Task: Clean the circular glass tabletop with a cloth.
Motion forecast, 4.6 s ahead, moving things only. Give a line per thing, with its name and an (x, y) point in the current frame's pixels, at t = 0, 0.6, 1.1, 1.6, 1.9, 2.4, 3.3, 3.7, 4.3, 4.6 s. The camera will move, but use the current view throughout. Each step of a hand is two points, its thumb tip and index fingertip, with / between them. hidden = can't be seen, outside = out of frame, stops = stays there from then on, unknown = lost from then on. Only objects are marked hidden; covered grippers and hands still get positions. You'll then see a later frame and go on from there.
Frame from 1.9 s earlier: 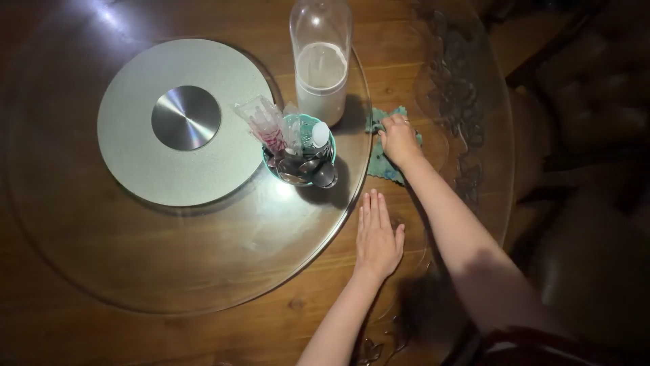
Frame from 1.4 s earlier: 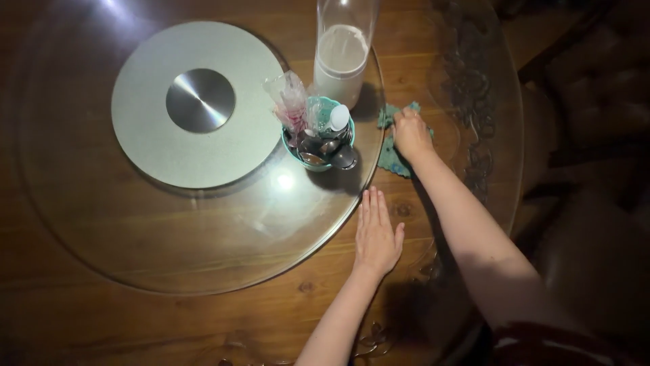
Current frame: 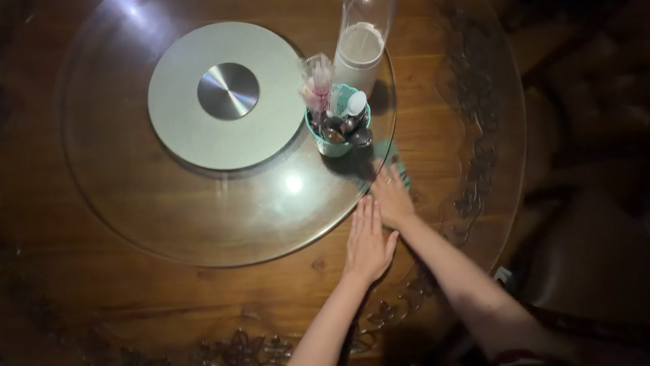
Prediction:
green and grey patterned cloth: (388, 170) (312, 333) (325, 329) (315, 343) (309, 346) (328, 278) (325, 212) (305, 215) (324, 204) (372, 167)
left hand: (395, 232)/(374, 201) (324, 344)/(310, 312) (292, 352)/(293, 332) (262, 335)/(247, 312) (297, 339)/(294, 322) (280, 333)/(275, 306) (283, 278)/(270, 257) (277, 250)/(277, 244) (254, 236)/(262, 238) (228, 244)/(237, 246)
right hand: (364, 198)/(366, 167) outside/(319, 349) (364, 323)/(352, 311) (359, 311)/(351, 300) (330, 352)/(310, 339) (314, 291)/(305, 266) (330, 207)/(328, 197) (308, 203)/(311, 198) (325, 193)/(333, 186) (362, 151)/(367, 152)

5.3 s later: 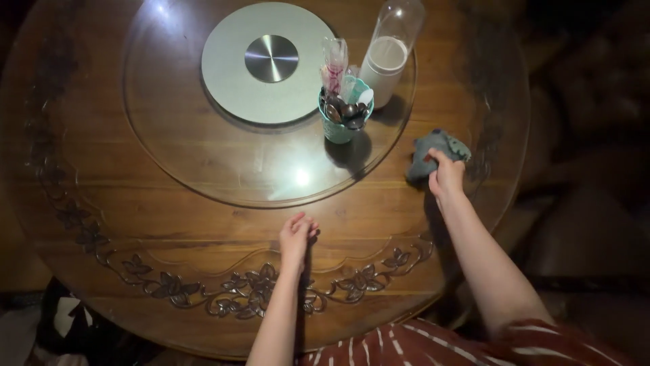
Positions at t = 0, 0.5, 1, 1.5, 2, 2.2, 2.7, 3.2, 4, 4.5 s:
green and grey patterned cloth: (435, 156) (385, 253) (368, 234) (341, 257) (328, 212) (345, 190) (440, 120) (437, 192) (459, 225) (490, 153)
left hand: (307, 220)/(304, 213) (367, 268)/(374, 242) (321, 246)/(329, 234) (314, 279)/(316, 273) (352, 220)/(322, 201) (371, 195)/(340, 177) (458, 134)/(445, 105) (453, 210)/(443, 173) (479, 262)/(483, 223) (510, 172)/(493, 130)
right hand: (432, 149)/(438, 144) (390, 253)/(396, 222) (413, 252)/(397, 240) (369, 278)/(359, 264) (328, 233)/(311, 211) (345, 208)/(325, 188) (423, 134)/(421, 106) (416, 201)/(423, 175) (433, 238)/(446, 218) (460, 168)/(472, 145)

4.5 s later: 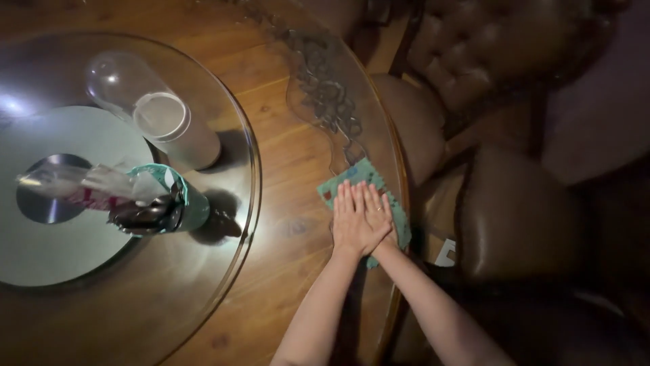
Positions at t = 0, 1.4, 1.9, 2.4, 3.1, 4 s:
green and grey patterned cloth: (364, 206) outside (310, 198) (333, 195) outside outside
left hand: (389, 221)/(356, 182) outside/(290, 365) outside/(272, 357) outside outside outside
right hand: (343, 231)/(345, 202) outside (288, 200)/(290, 175) (306, 197)/(318, 170) outside outside

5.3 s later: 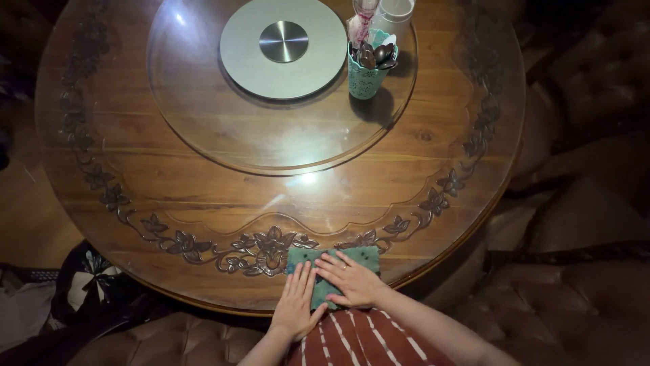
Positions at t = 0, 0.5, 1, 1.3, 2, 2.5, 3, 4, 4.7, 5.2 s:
green and grey patterned cloth: (333, 272) (380, 249) (314, 214) (401, 214) (342, 247) (334, 228) (340, 208) (322, 217) (296, 171) (346, 175)
left hand: (326, 304)/(311, 268) (370, 276)/(362, 237) (310, 234)/(294, 198) (390, 225)/(385, 190) (319, 255)/(327, 230) (305, 229)/(304, 224) (309, 240)/(307, 217) (275, 226)/(270, 218) (276, 226)/(273, 217) (281, 228)/(278, 219)
right hand: (326, 297)/(317, 267) (371, 268)/(369, 237) (305, 234)/(300, 207) (388, 221)/(392, 195) (355, 236)/(354, 221) (351, 205)/(347, 195) (376, 228)/(372, 216) (312, 229)/(304, 213) (297, 154)/(303, 156) (345, 166)/(349, 163)

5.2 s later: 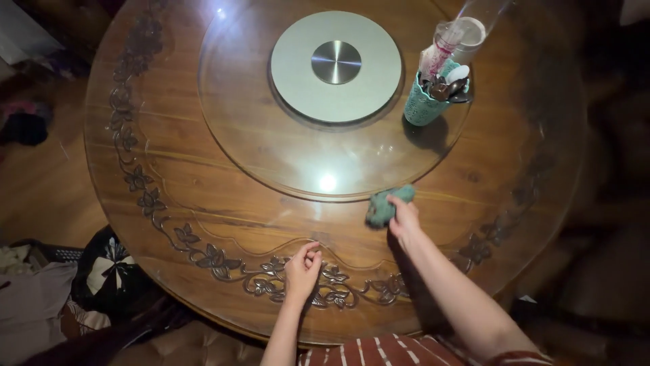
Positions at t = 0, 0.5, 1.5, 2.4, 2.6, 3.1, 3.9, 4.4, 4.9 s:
green and grey patterned cloth: (389, 204) (387, 253) (379, 280) (360, 200) (343, 209) (363, 203) (363, 265) (398, 247) (367, 259)
round glass turntable with metal hub: (336, 62) (329, 75) stops
left hand: (319, 254)/(316, 243) (372, 263)/(365, 253) (319, 282)/(321, 271) (333, 261)/(330, 250) (342, 266)/(340, 254) (317, 280)/(317, 269) (357, 276)/(348, 254) (362, 257)/(363, 240) (351, 278)/(350, 258)
right hand: (389, 195)/(393, 191) (382, 256)/(382, 243) (354, 303)/(338, 290) (360, 176)/(356, 180) (342, 183)/(348, 191) (377, 172)/(377, 183) (363, 259)/(358, 254) (430, 248)/(410, 240) (369, 264)/(356, 241)

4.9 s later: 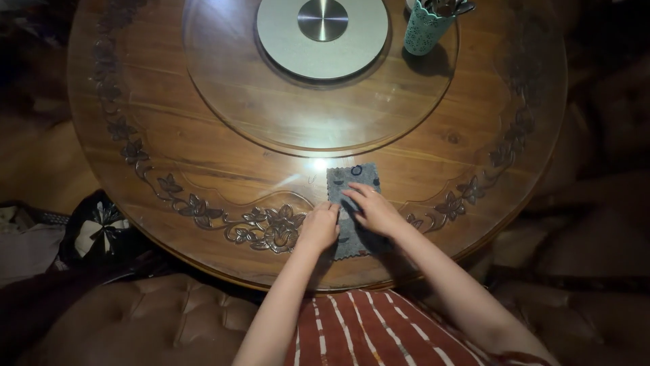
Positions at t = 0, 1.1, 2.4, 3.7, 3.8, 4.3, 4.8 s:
green and grey patterned cloth: (354, 209) (345, 156) (354, 201) (316, 170) (279, 203) (377, 232) (407, 212)
left hand: (339, 229)/(338, 210) (321, 213)/(316, 191) (317, 210)/(324, 201) (287, 261)/(282, 238) (280, 259)/(272, 234) (334, 256)/(341, 230) (339, 250)/(349, 224)
right hand: (356, 214)/(344, 191) (362, 147)/(362, 150) (383, 188)/(384, 180) (297, 187)/(301, 164) (273, 233)/(266, 206) (371, 260)/(368, 227) (387, 211)/(388, 193)

